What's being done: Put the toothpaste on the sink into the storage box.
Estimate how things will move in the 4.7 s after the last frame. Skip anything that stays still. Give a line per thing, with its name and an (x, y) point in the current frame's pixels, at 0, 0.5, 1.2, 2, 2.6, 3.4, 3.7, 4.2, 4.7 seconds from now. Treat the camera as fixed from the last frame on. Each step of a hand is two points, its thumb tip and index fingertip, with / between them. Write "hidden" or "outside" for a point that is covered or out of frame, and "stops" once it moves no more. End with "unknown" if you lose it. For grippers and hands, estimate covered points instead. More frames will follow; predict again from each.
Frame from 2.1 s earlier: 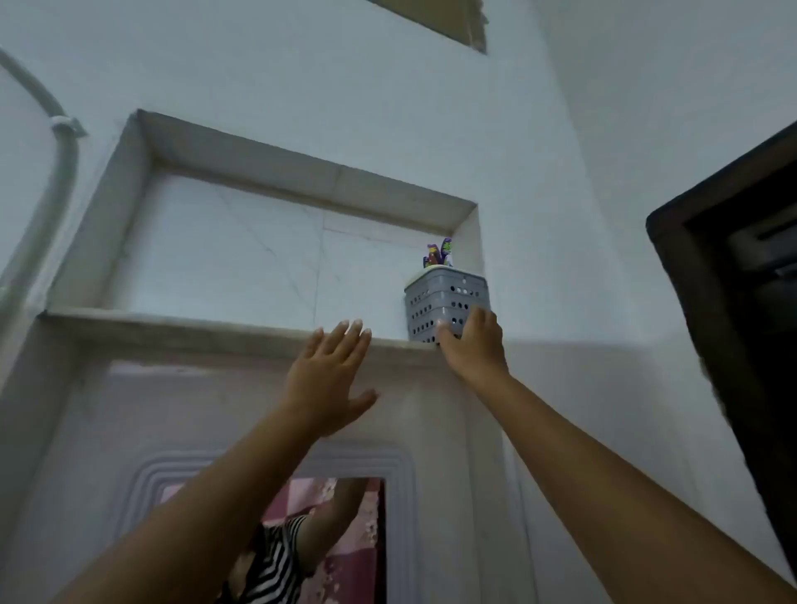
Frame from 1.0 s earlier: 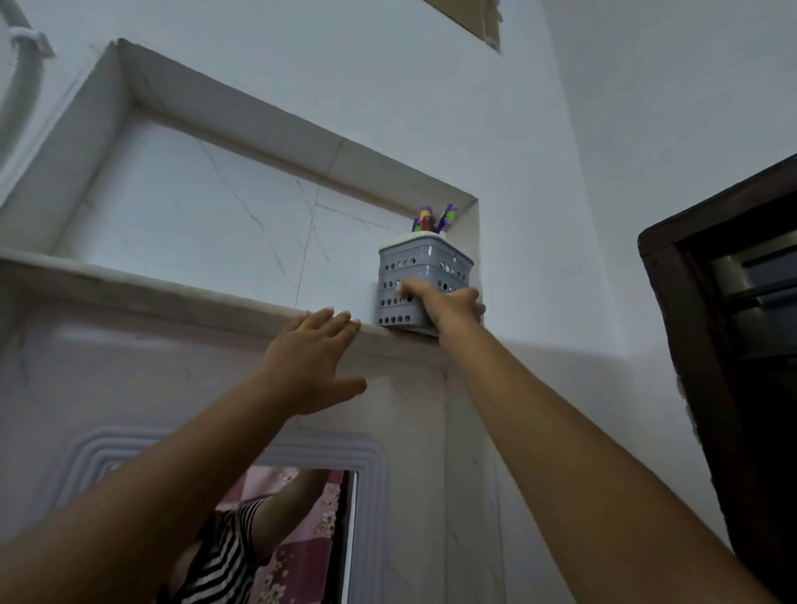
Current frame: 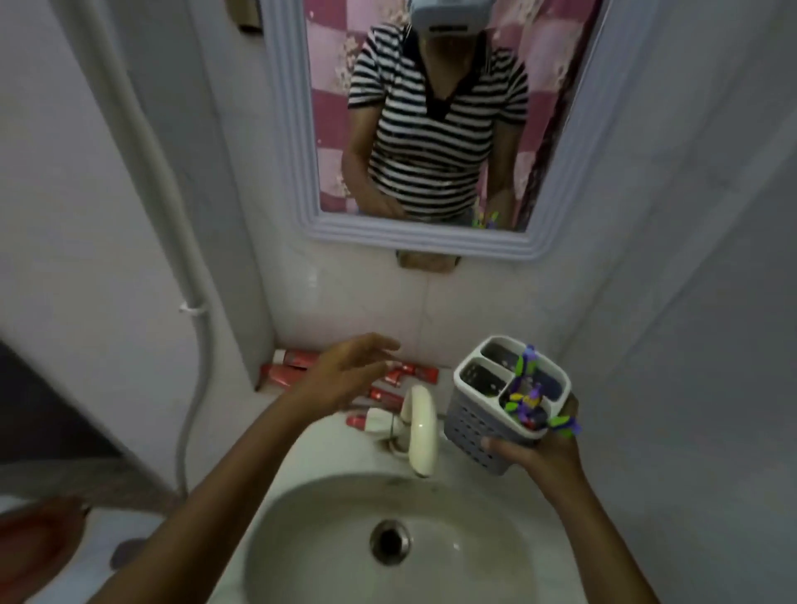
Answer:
gray perforated storage box with toothbrushes: (504, 405) (481, 439) (481, 441) (477, 441) (475, 447) (472, 443) stops
large red toothpaste tube: (284, 376) (299, 380) (372, 377) (482, 372) (474, 392) stops
red toothpaste tube with white cap: (296, 359) (296, 359) (296, 359) (296, 359) (340, 355) (329, 340) (467, 330) (469, 427) (461, 427)
left hand: (387, 370)/(400, 350) (310, 423)/(332, 409) (315, 362)/(323, 355) (471, 357)/(477, 357) (336, 370)/(336, 365) (324, 350)/(320, 338) (439, 358)/(444, 334) (447, 377)/(446, 370) (398, 405)/(404, 391)
right hand: (483, 453)/(521, 397) (473, 496)/(496, 435) (477, 494)/(500, 439) (470, 479)/(506, 430) (473, 496)/(505, 432) (472, 492)/(509, 429) (470, 489)/(505, 426) stops

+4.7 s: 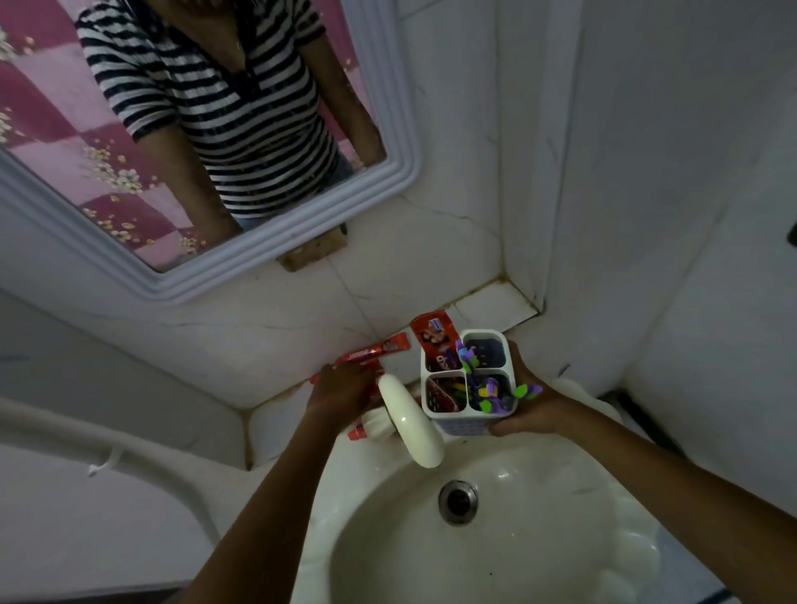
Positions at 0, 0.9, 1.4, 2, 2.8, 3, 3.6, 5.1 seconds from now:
large red toothpaste tube: (437, 340) (448, 347) (447, 342) (446, 341) (446, 334) (447, 339) (444, 352) (444, 355)
small red toothpaste tube: (372, 390) (422, 359) (436, 356) hidden hidden hidden hidden hidden
small red toothpaste tube: (356, 432) (356, 432) (356, 432) (361, 426) (432, 361) (435, 382) (445, 386) (445, 387)
small red toothpaste tube: (343, 377) (343, 377) (343, 377) (343, 377) (343, 377) (343, 377) (361, 373) (429, 350)
left hand: (385, 394)/(384, 376) (429, 356)/(410, 340) (418, 336)/(428, 303) (372, 427)/(368, 416) (450, 381)/(445, 366) (437, 380)/(439, 359) (343, 380)/(349, 367) (376, 361)/(367, 356)

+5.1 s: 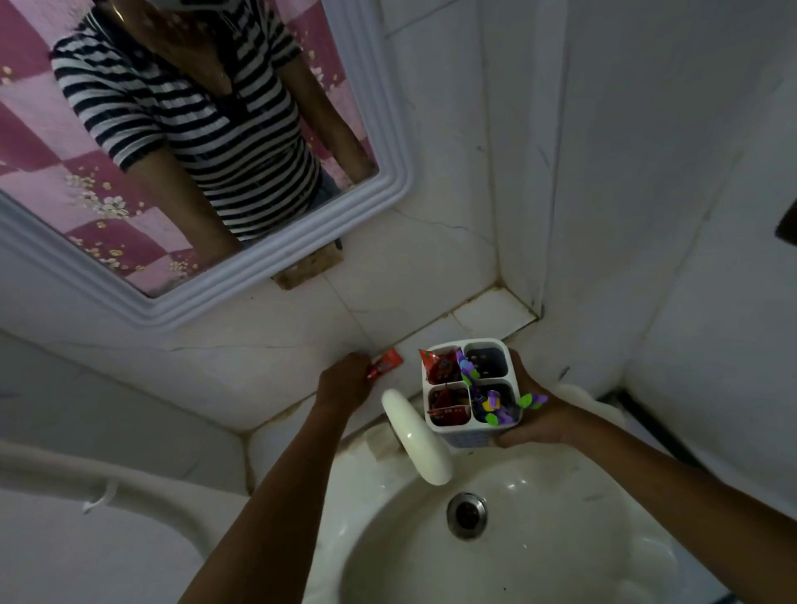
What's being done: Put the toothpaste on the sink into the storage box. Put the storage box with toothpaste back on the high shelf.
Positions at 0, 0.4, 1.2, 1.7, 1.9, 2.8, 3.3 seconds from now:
gray perforated storage box with toothbrushes: (471, 391) (470, 391) (473, 395) (476, 300) (476, 205) hidden hidden
large red toothpaste tube: (445, 366) (444, 364) (442, 357) (429, 217) (403, 67) hidden hidden
red toothpaste tube with white cap: (450, 415) (448, 412) (443, 409) (426, 289) (399, 187) hidden hidden
small red toothpaste tube: (431, 362) (429, 360) (429, 357) (408, 217) hidden hidden hidden
small red toothpaste tube: (384, 364) (374, 326) (466, 425) (479, 425) hidden hidden hidden
left hand: (375, 375)/(367, 370) (376, 324)/(358, 311) (455, 379)/(424, 351) (439, 232)/(442, 259) (409, 19)/(418, 140) unknown
right hand: (493, 440)/(487, 360) (493, 440)/(490, 356) (492, 445)/(489, 353) (499, 352)/(502, 230) (496, 270)/(510, 97) unknown

